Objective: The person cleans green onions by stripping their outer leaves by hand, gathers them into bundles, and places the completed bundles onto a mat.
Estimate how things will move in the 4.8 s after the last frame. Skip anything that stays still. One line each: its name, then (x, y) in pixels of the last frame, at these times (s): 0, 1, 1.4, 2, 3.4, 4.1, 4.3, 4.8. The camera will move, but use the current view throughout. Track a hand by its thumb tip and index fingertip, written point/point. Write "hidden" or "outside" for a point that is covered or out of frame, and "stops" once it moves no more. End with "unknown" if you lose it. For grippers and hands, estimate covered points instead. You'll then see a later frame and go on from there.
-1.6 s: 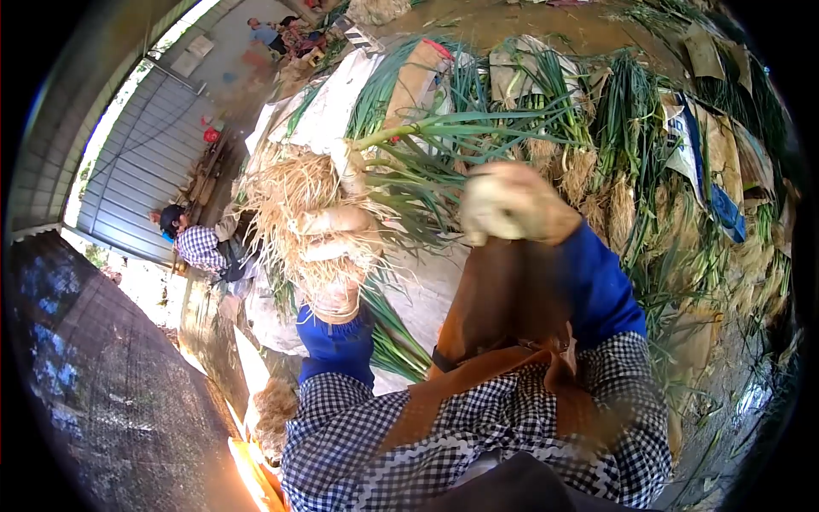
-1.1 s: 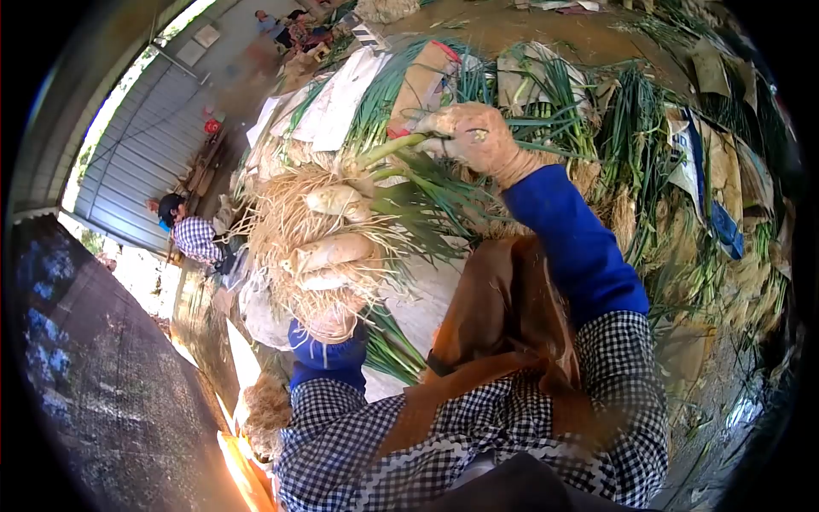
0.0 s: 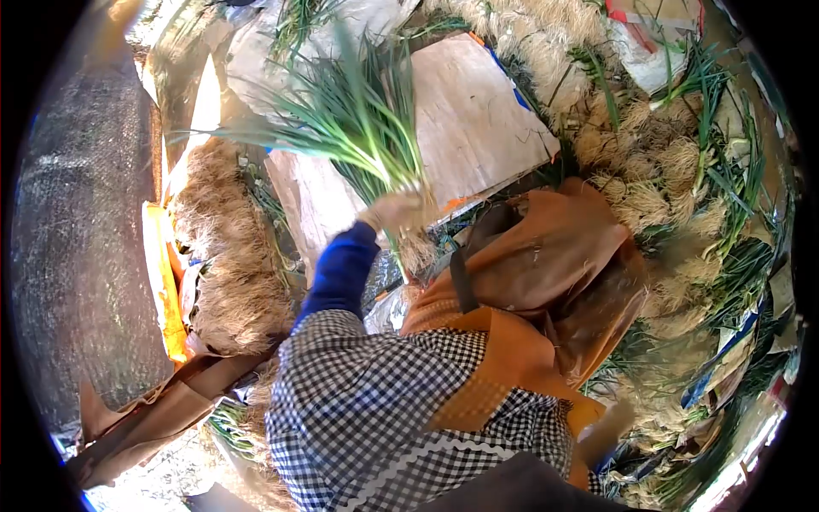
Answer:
bundle of green onions: (371, 147) (439, 147) stops
bundle of green onions: hidden hidden hidden (747, 365) (702, 345) (698, 345) (698, 340) (709, 341)
left hand: (421, 201)/(432, 196) (359, 217)/(354, 218) (386, 201)/(387, 191) (685, 293)/(691, 292) (663, 338)/(659, 345) (663, 347)/(661, 345) (663, 334)/(663, 336) (666, 332)/(663, 343)
right hand: (621, 395)/(620, 394) (587, 412)/(586, 411) (678, 379)/(677, 375) (724, 397)/(727, 378) (649, 424)/(638, 419) (666, 354)/(659, 354) (646, 409)/(638, 405) (695, 349)/(700, 336)

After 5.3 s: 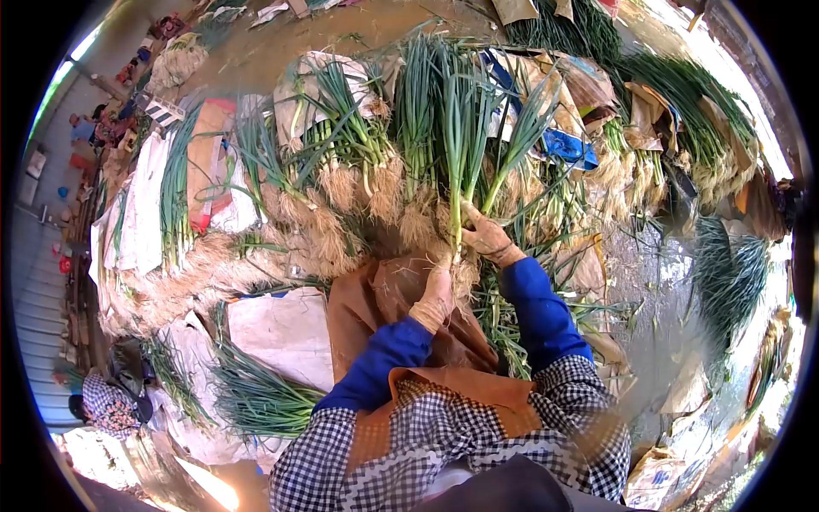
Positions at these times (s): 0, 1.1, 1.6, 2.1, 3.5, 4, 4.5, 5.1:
bundle of green onions: (463, 186) (477, 170) (457, 189) (461, 196) (440, 194) (443, 195) (415, 181) (392, 199)
left hand: (446, 250)/(461, 256) (472, 247)/(470, 238) (455, 250)/(462, 246) (462, 265)/(474, 262) (433, 260)/(445, 267) (433, 254)/(448, 259) (394, 238)/(423, 242) (461, 277)/(470, 273)
right hand: (461, 228)/(460, 200) (468, 246)/(472, 249) (530, 255)/(527, 257) (490, 215)/(475, 221) (452, 245)/(448, 239) (463, 257)/(456, 253) (479, 240)/(488, 232) (468, 250)/(456, 243)

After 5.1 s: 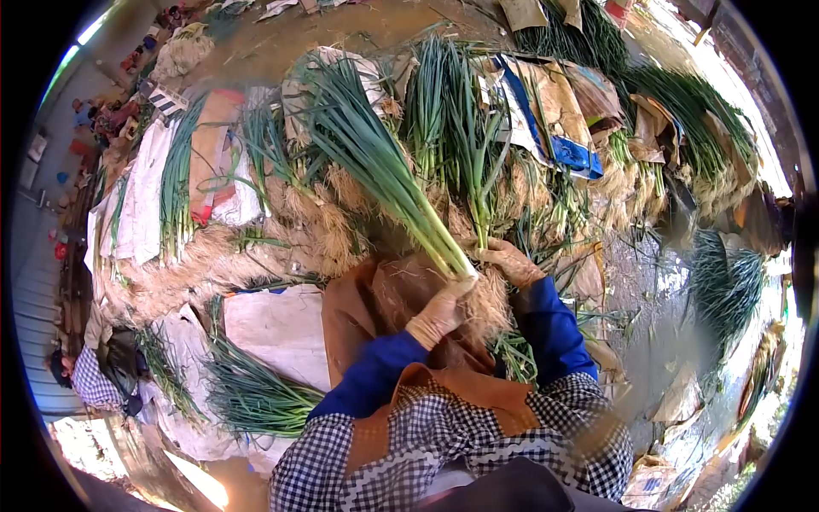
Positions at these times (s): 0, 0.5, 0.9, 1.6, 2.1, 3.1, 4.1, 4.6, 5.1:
bundle of green onions: (403, 198) (401, 199) (401, 202) (393, 206) (372, 202) (328, 209) (419, 250) (394, 236) (386, 237)
left hand: (469, 280)/(477, 276) (459, 270)/(462, 263) (451, 280)/(468, 269) (432, 266)/(451, 260) (433, 275)/(441, 263) (395, 254)/(402, 231) (465, 276)/(477, 272) (484, 299)/(482, 284) (476, 294)/(472, 288)
right hand: (477, 253)/(465, 246) (520, 287)/(515, 284) (471, 201)/(453, 209) (511, 286)/(519, 288) (361, 240)/(358, 236) (437, 182)/(455, 180) (534, 225)/(538, 210) (484, 264)/(477, 252) (500, 258)/(512, 271)

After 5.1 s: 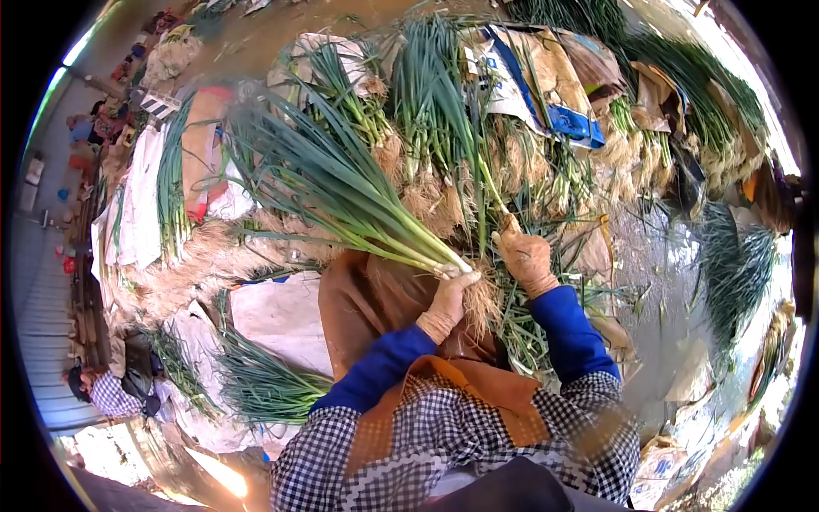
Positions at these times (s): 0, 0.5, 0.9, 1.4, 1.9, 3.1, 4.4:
bundle of green onions: (377, 220) (374, 216) (380, 220) (382, 216) (378, 215) (316, 203) (372, 215)
left hand: (474, 274)/(470, 267) (474, 275)/(470, 268) (471, 268)/(467, 263) (465, 273)/(469, 252) (453, 272)/(455, 254) (381, 282)/(387, 268) (463, 278)/(470, 269)
right hand: (497, 235)/(510, 248) (474, 190)/(476, 188) (467, 249)/(483, 255) (502, 216)/(495, 204) (524, 262)/(534, 262) (530, 280)/(531, 274) (483, 200)/(469, 208)

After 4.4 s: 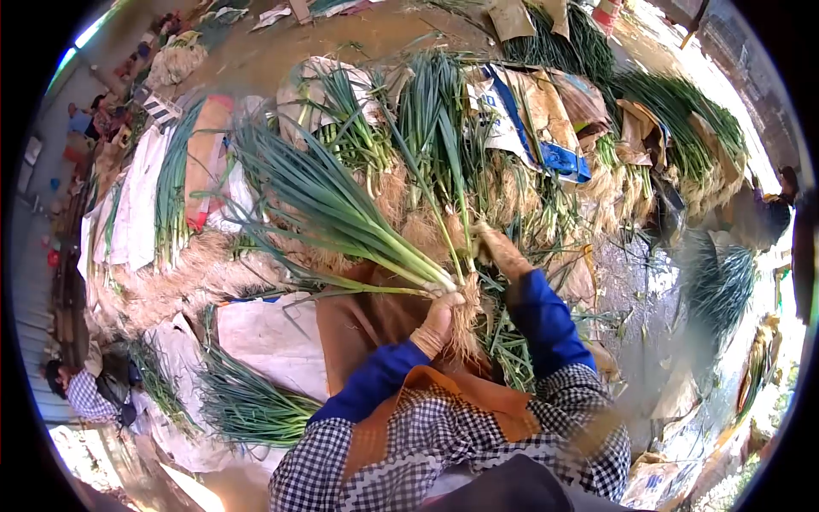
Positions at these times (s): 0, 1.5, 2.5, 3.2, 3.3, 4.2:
bundle of green onions: (377, 237) (369, 238) (331, 221) (369, 260) stops
left hand: (462, 299)/(468, 290) (442, 292)/(451, 286) (397, 277)/(411, 244) (452, 302)/(463, 290) (456, 304)/(468, 290) (434, 299)/(450, 281)
right hand: (482, 226)/(468, 235) (446, 252)/(459, 260) (439, 197)/(450, 199) (483, 260)/(496, 267) (504, 254)/(513, 266) (453, 260)/(447, 254)

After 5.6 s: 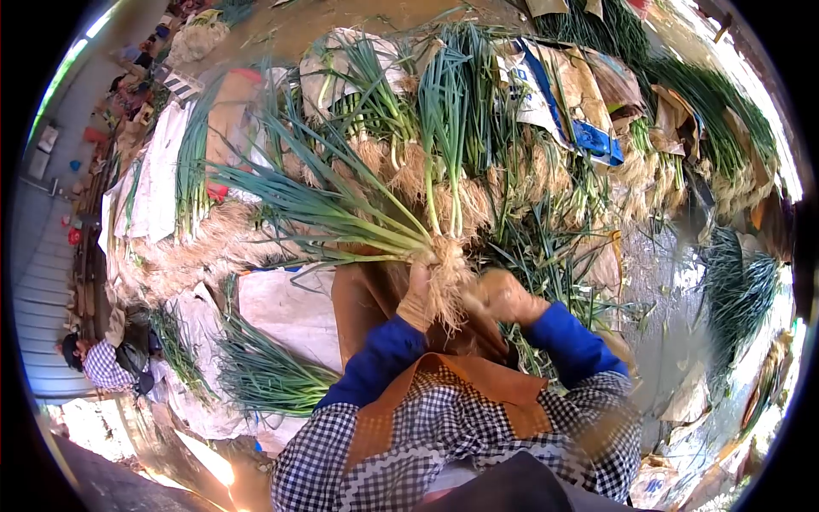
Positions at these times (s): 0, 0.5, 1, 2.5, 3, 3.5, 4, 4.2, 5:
bundle of green onions: (381, 228) (361, 210) (349, 219) (416, 223) stops
left hand: (432, 251)/(451, 244) (423, 257)/(433, 223) (409, 266)/(425, 233) (469, 257)/(481, 244) (461, 264)/(480, 246) (460, 264)/(472, 249) (446, 270)/(459, 248) (459, 259)/(462, 251) (454, 257)/(470, 247)
right hand: (471, 295)/(474, 287) (468, 156)/(480, 156) (575, 122)/(586, 121) (536, 213)/(527, 228) (505, 176)/(491, 181) (509, 277)/(513, 275) (475, 185)/(488, 190) (496, 255)/(504, 265) (492, 243)/(488, 239)

